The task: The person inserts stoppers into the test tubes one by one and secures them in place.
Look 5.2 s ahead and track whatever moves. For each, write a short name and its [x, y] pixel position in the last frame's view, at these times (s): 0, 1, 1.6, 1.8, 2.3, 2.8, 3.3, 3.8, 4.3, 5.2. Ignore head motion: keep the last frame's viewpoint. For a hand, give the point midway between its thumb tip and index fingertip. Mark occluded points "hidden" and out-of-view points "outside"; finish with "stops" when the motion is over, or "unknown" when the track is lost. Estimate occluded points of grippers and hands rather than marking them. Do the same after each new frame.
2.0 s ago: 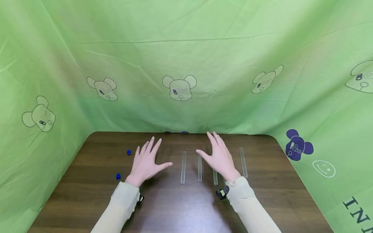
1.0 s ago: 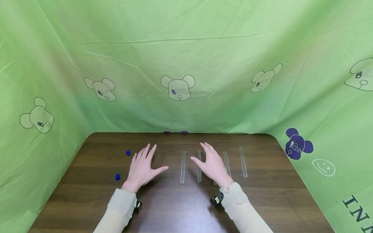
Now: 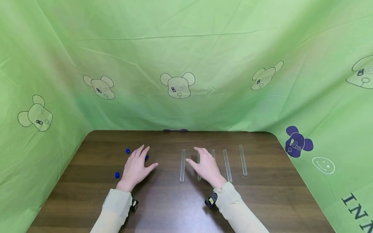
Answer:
blue stopper: [147, 157] [147, 157] [147, 157] [147, 157] [150, 158] [150, 158] [150, 158] [150, 156] [152, 152] [156, 149]
left hand: [163, 155] [158, 157] [158, 158] [158, 159] [158, 158] [161, 159] [160, 159] [162, 156] [165, 152] [168, 149]
right hand: [200, 153] [194, 160] [193, 162] [192, 163] [192, 164] [192, 165] [191, 166] [192, 163] [192, 161] [193, 158]

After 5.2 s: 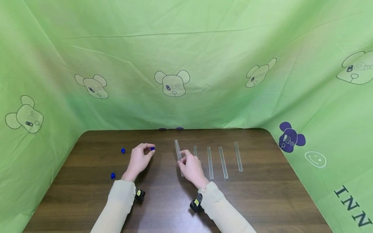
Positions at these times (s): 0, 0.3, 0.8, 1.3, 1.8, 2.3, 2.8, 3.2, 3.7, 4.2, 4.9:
clear test tube: [179, 158] [179, 158] [178, 159] [177, 160] [175, 162] [174, 163] [173, 162] [173, 162] [173, 162] [173, 162] [171, 160]
blue stopper: [152, 148] [153, 146] [156, 143] [159, 140] [160, 140] [164, 139] [165, 141] [166, 142] [166, 142] [166, 143] [164, 140]
left hand: [164, 148] [166, 145] [167, 142] [170, 140] [172, 138] [174, 138] [175, 138] [176, 139] [178, 141] [180, 144] [178, 141]
right hand: [189, 157] [189, 156] [187, 158] [186, 159] [184, 160] [183, 162] [182, 162] [182, 162] [182, 161] [182, 161] [181, 164]

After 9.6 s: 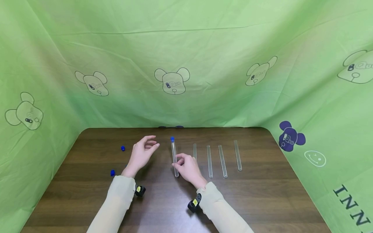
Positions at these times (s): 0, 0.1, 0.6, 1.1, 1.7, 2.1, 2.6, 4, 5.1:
left hand: [167, 140] [167, 140] [161, 140] [152, 139] [138, 136] [135, 136] [135, 139] [135, 147] [135, 151]
right hand: [184, 160] [184, 160] [184, 159] [184, 160] [185, 160] [185, 159] [186, 159] [187, 157] [200, 154]

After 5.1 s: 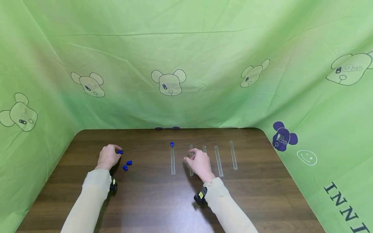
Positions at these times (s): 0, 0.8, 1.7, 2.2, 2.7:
left hand: [131, 153] [132, 153] [135, 151] [137, 150] [138, 149]

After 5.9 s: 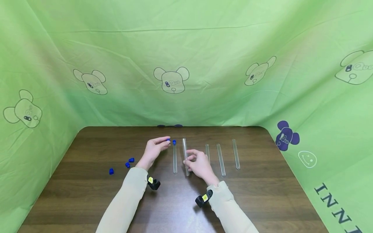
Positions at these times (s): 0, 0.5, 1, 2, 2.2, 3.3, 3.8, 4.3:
clear test tube: [185, 157] [184, 158] [183, 159] [179, 161] stops
blue stopper: [168, 140] [171, 140] [171, 138] [174, 137] [174, 137] stops
left hand: [179, 140] [181, 139] [182, 137] [184, 135] [184, 136] [186, 138] stops
right hand: [194, 157] [193, 157] [192, 158] [188, 161] stops

